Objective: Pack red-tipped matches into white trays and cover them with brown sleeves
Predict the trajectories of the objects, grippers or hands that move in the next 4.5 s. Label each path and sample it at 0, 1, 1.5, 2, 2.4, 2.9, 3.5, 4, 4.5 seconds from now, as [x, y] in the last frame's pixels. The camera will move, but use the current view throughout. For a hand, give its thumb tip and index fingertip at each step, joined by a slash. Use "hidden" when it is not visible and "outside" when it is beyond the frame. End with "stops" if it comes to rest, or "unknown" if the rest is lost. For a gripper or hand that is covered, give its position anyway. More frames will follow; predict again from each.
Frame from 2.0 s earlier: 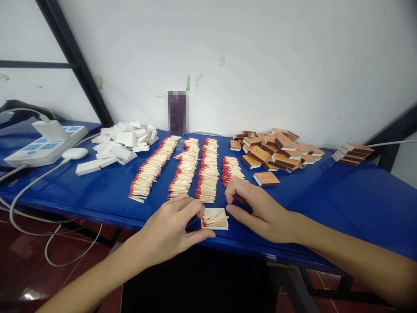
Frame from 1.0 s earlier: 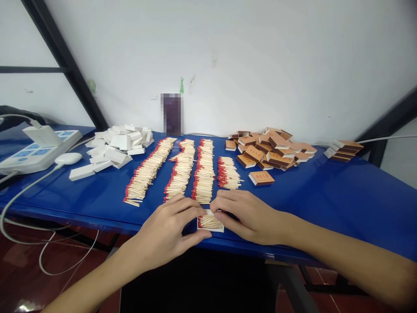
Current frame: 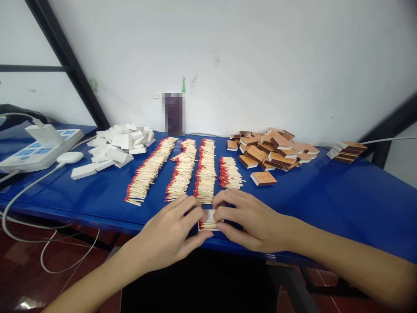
left hand: [209, 232]/[204, 225] [207, 229]/[208, 220] [209, 232]/[214, 219] stops
right hand: [220, 226]/[220, 229] [226, 215]/[221, 219] [238, 193]/[237, 195] [237, 191]/[235, 194] [239, 190]/[231, 189] [235, 192]/[227, 189] [231, 197]/[226, 193] [229, 199]/[229, 201] [235, 198]/[239, 201]

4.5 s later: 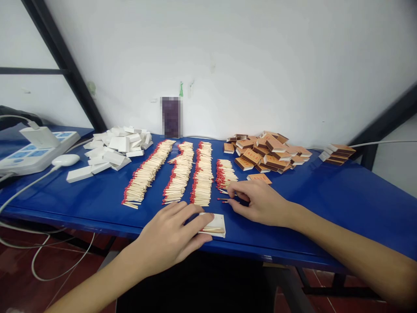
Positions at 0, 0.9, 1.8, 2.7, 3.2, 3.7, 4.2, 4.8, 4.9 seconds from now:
right hand: [232, 200]/[235, 203] [229, 198]/[234, 205] [228, 189]/[232, 195] [231, 195]/[231, 200] [229, 195]/[231, 201] [227, 196]/[230, 201] [228, 197]/[229, 202] [230, 193]/[226, 196] [231, 190]/[224, 193]

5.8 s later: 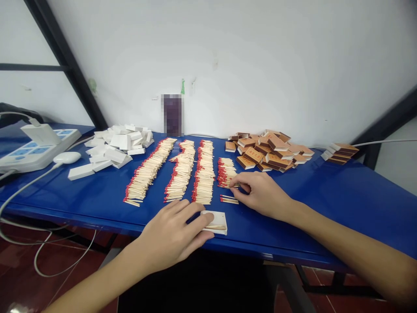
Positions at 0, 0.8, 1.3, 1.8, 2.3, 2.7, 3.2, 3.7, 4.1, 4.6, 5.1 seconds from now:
right hand: [234, 188]/[230, 190] [233, 190]/[232, 196] [234, 193]/[235, 198] [235, 193]/[236, 199] [228, 199]/[232, 202] [231, 202]/[233, 204] [236, 188]/[233, 187] [234, 189]/[232, 191] [233, 191]/[233, 195] [235, 189]/[235, 195] [233, 188]/[234, 194]

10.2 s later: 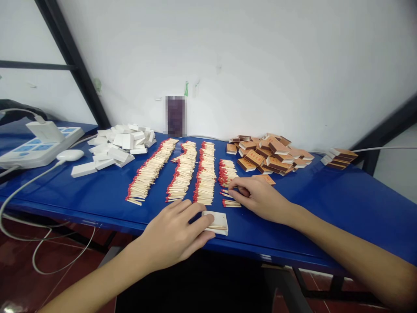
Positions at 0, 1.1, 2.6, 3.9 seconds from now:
left hand: [211, 232]/[211, 222] [210, 232]/[210, 223] [212, 232]/[220, 208] [208, 229]/[211, 219]
right hand: [230, 191]/[230, 196] [227, 190]/[229, 195] [230, 202]/[231, 202] [230, 199]/[224, 201]

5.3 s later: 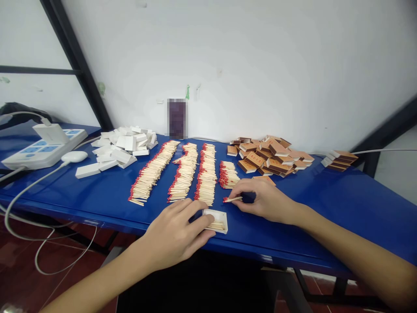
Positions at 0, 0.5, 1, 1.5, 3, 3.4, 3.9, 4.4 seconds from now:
small bunch of red-tipped matches: [233, 199] [232, 198] [233, 197] [233, 193] [218, 216] [218, 218] stops
left hand: [211, 230]/[212, 221] [210, 230]/[212, 221] [211, 230]/[211, 223] [212, 229]/[218, 209] [215, 232]/[211, 219] [215, 232]/[207, 222] [214, 233]/[206, 223] [215, 234]/[211, 222]
right hand: [234, 200]/[230, 203] [234, 198]/[229, 201] [235, 198]/[231, 201] [233, 194]/[231, 196] [221, 222]/[217, 226] [223, 221]/[217, 225] [238, 205]/[231, 209] [236, 204]/[239, 209]

